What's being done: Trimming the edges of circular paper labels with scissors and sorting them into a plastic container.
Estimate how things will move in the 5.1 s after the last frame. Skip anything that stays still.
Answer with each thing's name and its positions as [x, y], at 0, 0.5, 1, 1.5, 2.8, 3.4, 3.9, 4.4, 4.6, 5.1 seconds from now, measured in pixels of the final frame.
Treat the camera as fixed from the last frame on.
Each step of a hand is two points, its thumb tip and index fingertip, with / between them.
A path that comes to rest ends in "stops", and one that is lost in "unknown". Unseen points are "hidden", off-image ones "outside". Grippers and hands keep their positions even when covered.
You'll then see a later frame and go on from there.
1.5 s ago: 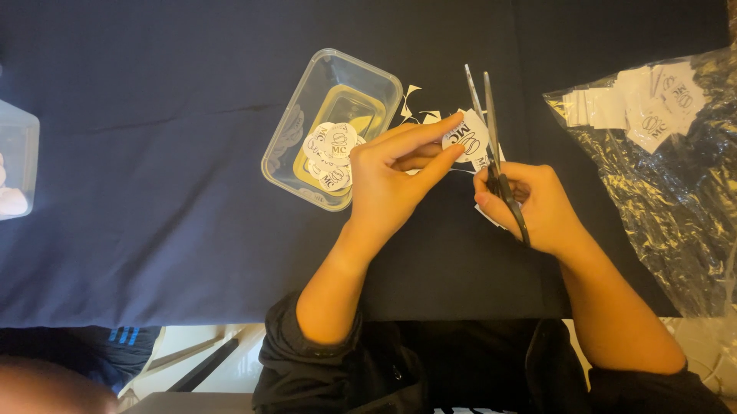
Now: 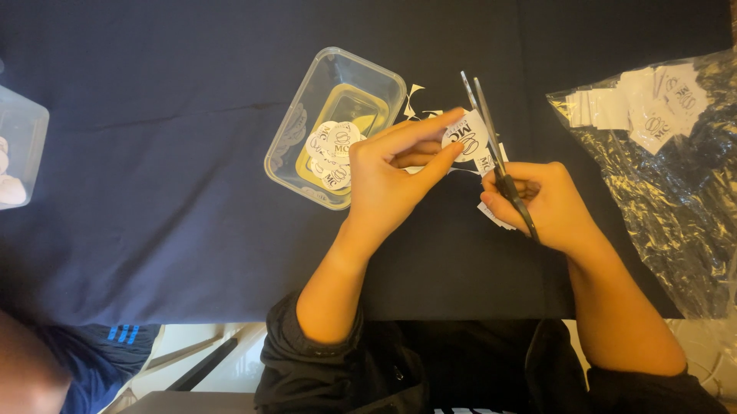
left hand: [458, 148]/[452, 111] [457, 149]/[454, 117] [459, 152]/[456, 120] [457, 151]/[454, 118] [460, 153]/[456, 119] [458, 150]/[454, 116] [450, 139]/[440, 113] [460, 144]/[453, 119] [458, 145]/[452, 120] [433, 121]/[441, 103]

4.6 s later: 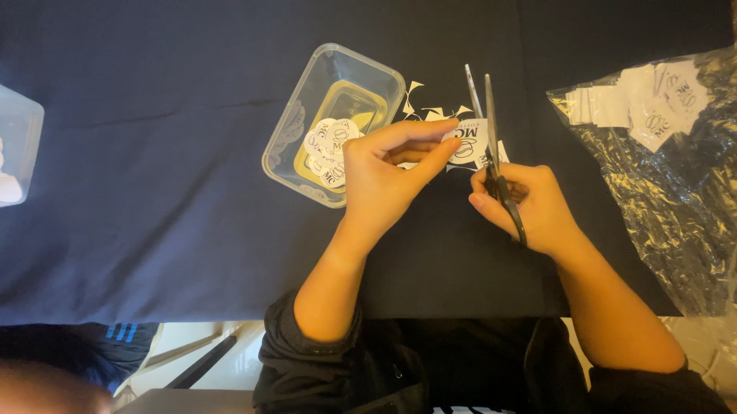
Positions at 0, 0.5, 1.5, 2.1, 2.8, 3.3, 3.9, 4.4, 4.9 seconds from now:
left hand: [457, 143]/[451, 118] [432, 119]/[440, 101] [463, 148]/[455, 117] [460, 147]/[454, 115] [453, 141]/[453, 111] [450, 147]/[453, 117] [448, 145]/[450, 115] [445, 140]/[450, 114] [446, 144]/[454, 119]

